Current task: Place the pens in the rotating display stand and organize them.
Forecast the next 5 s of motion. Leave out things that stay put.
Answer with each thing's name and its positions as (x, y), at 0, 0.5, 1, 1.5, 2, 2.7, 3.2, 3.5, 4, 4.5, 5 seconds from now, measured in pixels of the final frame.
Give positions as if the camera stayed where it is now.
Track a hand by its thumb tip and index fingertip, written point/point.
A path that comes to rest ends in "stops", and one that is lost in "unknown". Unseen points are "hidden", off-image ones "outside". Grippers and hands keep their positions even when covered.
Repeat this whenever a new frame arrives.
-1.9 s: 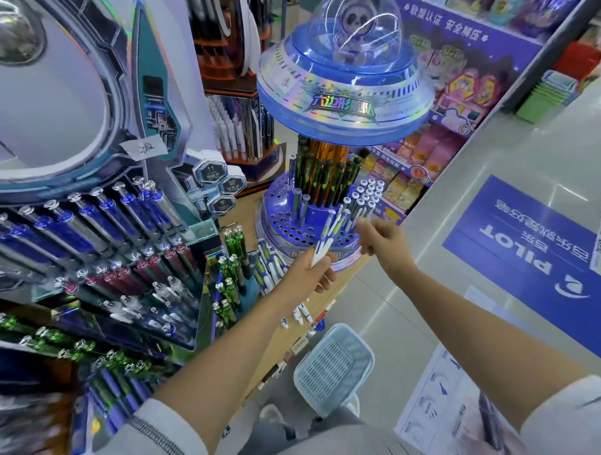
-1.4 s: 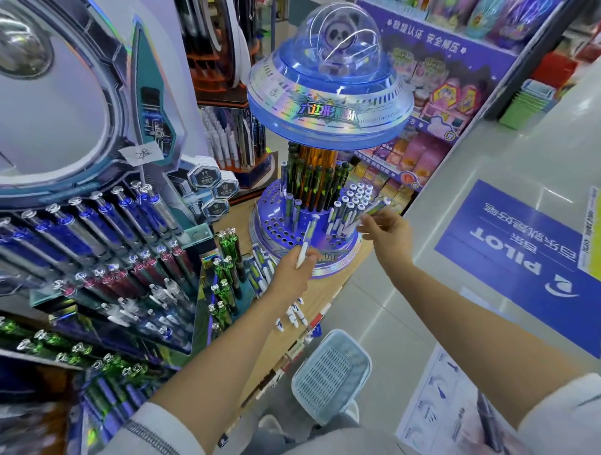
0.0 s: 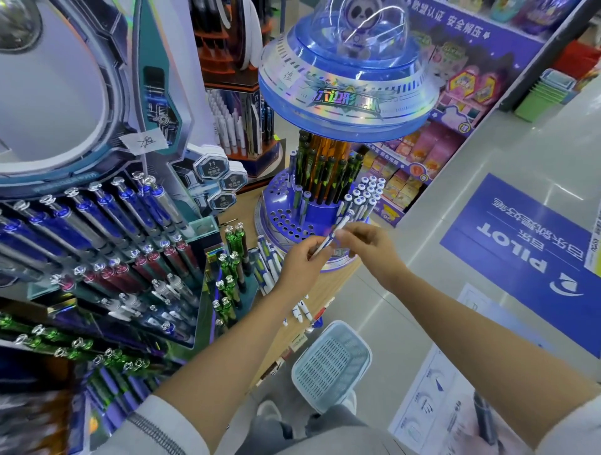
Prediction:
white and blue pen: (332, 234) (379, 213) (367, 217) hidden hidden hidden hidden hidden hidden hidden hidden
bunch of white and blue pens: (269, 264) (269, 264) (269, 264) (269, 264) (269, 264) (273, 273) (273, 273) (272, 277) (278, 283) (291, 285) (304, 247)
white and blue pen: hidden hidden hidden hidden hidden hidden hidden hidden hidden (321, 283) (363, 243)
left hand: (330, 245)/(333, 249) (339, 256)/(326, 230) (337, 256)/(327, 230) (320, 254)/(316, 237) (281, 311)/(286, 323) (280, 286)/(285, 291) (273, 282)/(267, 299) (273, 293)/(272, 300) (285, 306)/(294, 307) (323, 305)/(315, 303) (311, 272)/(313, 270)
right hand: (336, 233)/(335, 238) (377, 213)/(385, 217) (361, 217)/(372, 224) (356, 229)/(369, 249) (299, 283)/(303, 279) (283, 282)/(290, 282) (280, 281)/(287, 283) (281, 286)/(286, 291) (290, 284)/(287, 292) (306, 290)/(322, 305) (346, 248)/(347, 256)

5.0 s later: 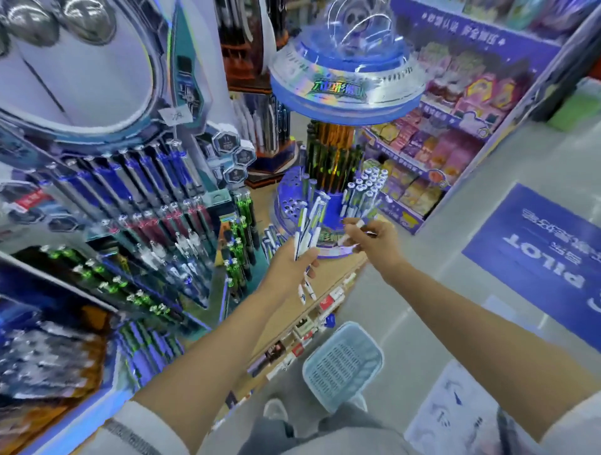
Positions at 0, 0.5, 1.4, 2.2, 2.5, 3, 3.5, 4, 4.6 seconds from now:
bunch of white and blue pens: (310, 227) (323, 218) (319, 220) (337, 219) (327, 218) (329, 219) (328, 219) (328, 220) (344, 216)
white and blue pen: (362, 222) (384, 202) (361, 206) hidden hidden hidden hidden hidden hidden
white and blue pen: hidden hidden hidden (349, 212) (372, 199) (379, 194) (377, 197) (366, 198) hidden
left hand: (314, 247)/(315, 245) (325, 231)/(322, 237) (318, 230)/(321, 228) (338, 226)/(342, 222) (327, 227)/(329, 226) (331, 229)/(332, 228) (328, 227)/(330, 228) (325, 228)/(329, 229) (339, 221)/(345, 222)
right hand: (347, 227)/(347, 234) (372, 207)/(373, 205) (358, 212)/(364, 215) (342, 215)/(347, 222) (373, 196)/(376, 204) (373, 195)/(377, 203) (370, 197)/(378, 198) (362, 197)/(367, 201) (348, 210)/(351, 222)

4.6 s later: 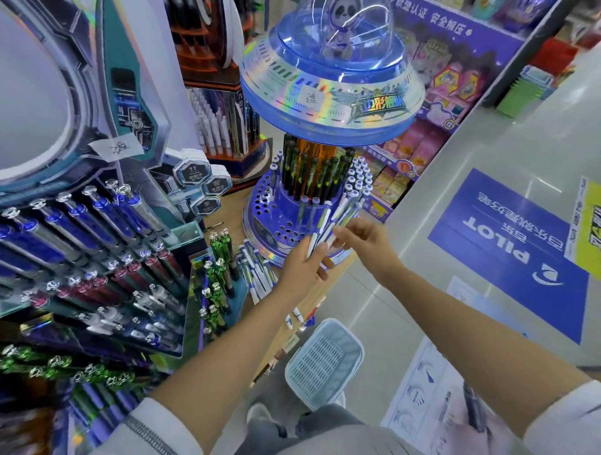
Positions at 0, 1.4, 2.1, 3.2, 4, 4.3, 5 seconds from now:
bunch of white and blue pens: (326, 228) (315, 238) hidden hidden hidden hidden hidden
white and blue pen: (342, 225) (356, 209) hidden hidden hidden hidden hidden
white and blue pen: hidden hidden (336, 254) (350, 228) (349, 197) (338, 208) (337, 209)
white and blue pen: hidden hidden (293, 236) (308, 241) (308, 238) (305, 240) (332, 235)
left hand: (325, 241)/(332, 242) (314, 252)/(325, 254) (299, 246)/(302, 236) (310, 257)/(324, 251) (307, 250)/(310, 262) (304, 252)/(311, 254) (329, 248)/(330, 243)
right hand: (334, 228)/(338, 241) (351, 222)/(351, 216) (330, 250)/(329, 259) (343, 224)/(341, 236) (341, 197)/(348, 212) (332, 213)/(341, 209) (335, 227)/(339, 234)

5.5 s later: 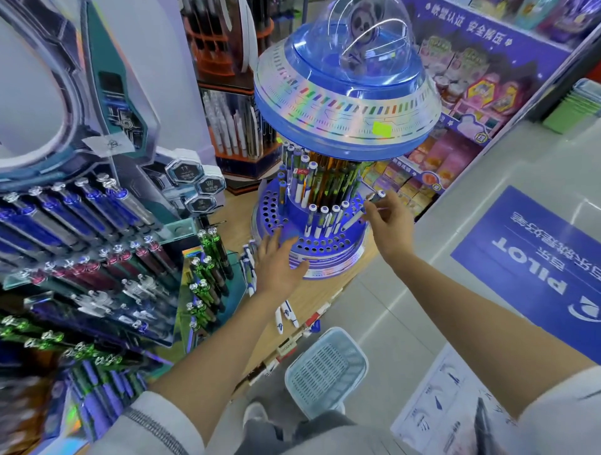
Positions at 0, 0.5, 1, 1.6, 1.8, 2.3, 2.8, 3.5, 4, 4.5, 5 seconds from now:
white and blue pen: (363, 211) (349, 220) (353, 222) hidden hidden hidden hidden hidden hidden hidden hidden
bunch of white and blue pens: (251, 265) (251, 265) (251, 265) (262, 280) (262, 280) (267, 280) (267, 280) (271, 281) (279, 288) (296, 262) (300, 252)
white and blue pen: hidden hidden hidden hidden hidden hidden hidden hidden hidden (325, 273) (377, 225)
left hand: (305, 257)/(295, 236) (304, 261)/(299, 237) (280, 294)/(282, 287) (283, 314)/(255, 302) (279, 308)/(263, 300) (274, 299)/(275, 299) (272, 284)/(270, 293) (274, 304)/(281, 301) (304, 303)/(307, 298) (307, 295)/(312, 284) (307, 279)/(298, 274)
right hand: (367, 202)/(373, 209) (347, 220)/(355, 219) (321, 262)/(323, 266) (274, 298)/(289, 298) (271, 299)/(280, 301) (269, 293)/(275, 294) (279, 294)/(283, 298) (280, 285)/(285, 296) (289, 297)/(294, 305) (310, 272)/(307, 280) (360, 234)/(354, 238)

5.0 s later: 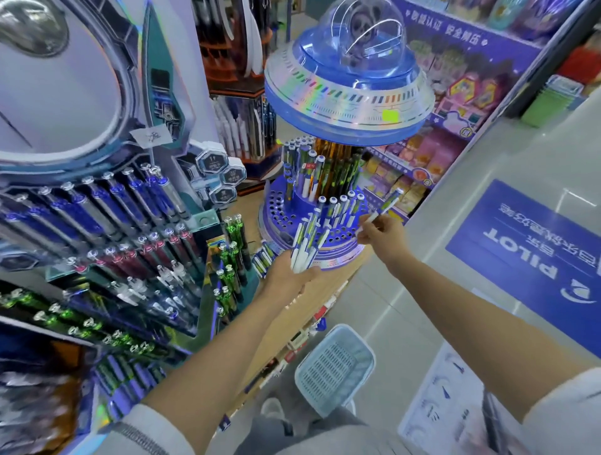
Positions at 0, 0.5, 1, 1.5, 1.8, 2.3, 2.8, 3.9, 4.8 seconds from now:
white and blue pen: (380, 211) (372, 204) (365, 204) (369, 201) (367, 210) (362, 214) hidden hidden hidden
white and blue pen: hidden hidden hidden hidden hidden hidden (343, 241) (361, 208) hidden
left hand: (319, 265)/(310, 262) (316, 263)/(313, 259) (314, 262)/(312, 260) (313, 260)/(311, 258) (314, 259)/(312, 256) (315, 262)/(313, 259) (325, 266)/(324, 265) (315, 258)/(316, 257) (312, 252)/(317, 254)
right hand: (364, 222)/(359, 225) (363, 214)/(369, 212) (362, 214)/(361, 218) (359, 213)/(361, 215) (360, 220)/(363, 220) (356, 224)/(365, 219) (341, 238)/(339, 234) (358, 207)/(367, 207) (343, 219)/(347, 232)

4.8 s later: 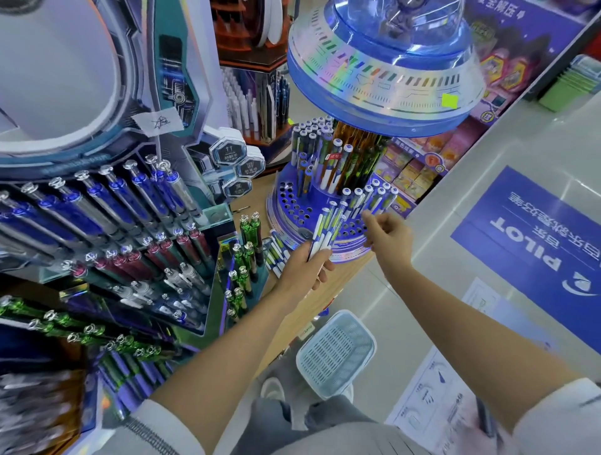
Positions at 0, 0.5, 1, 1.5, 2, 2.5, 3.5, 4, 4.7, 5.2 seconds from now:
bunch of white and blue pens: (327, 230) (332, 234) (333, 232) (334, 232) (338, 235) (333, 231) (340, 230) hidden hidden hidden
white and blue pen: hidden (378, 220) (400, 203) (386, 208) hidden hidden hidden hidden hidden hidden
white and blue pen: hidden hidden hidden hidden (348, 235) (388, 209) hidden hidden hidden hidden
white and blue pen: hidden hidden hidden hidden hidden hidden (354, 226) (394, 204) (378, 211) hidden
white and blue pen: hidden hidden hidden hidden hidden hidden hidden (338, 232) (336, 235) (388, 214)
left hand: (327, 248)/(334, 251) (335, 251)/(338, 250) (338, 247)/(339, 249) (336, 248)/(335, 250) (340, 251)/(340, 252) (335, 242)/(342, 245) (343, 242)/(349, 250) (343, 242)/(344, 249) (335, 242)/(336, 240) (341, 244)/(331, 215)
right hand: (362, 214)/(365, 227) (388, 209)/(388, 219) (400, 194)/(404, 210) (382, 204)/(394, 205) (349, 228)/(349, 237) (383, 207)/(385, 212) (353, 224)/(352, 237) (391, 201)/(395, 209) (374, 213)/(383, 220) (386, 208)/(390, 217)

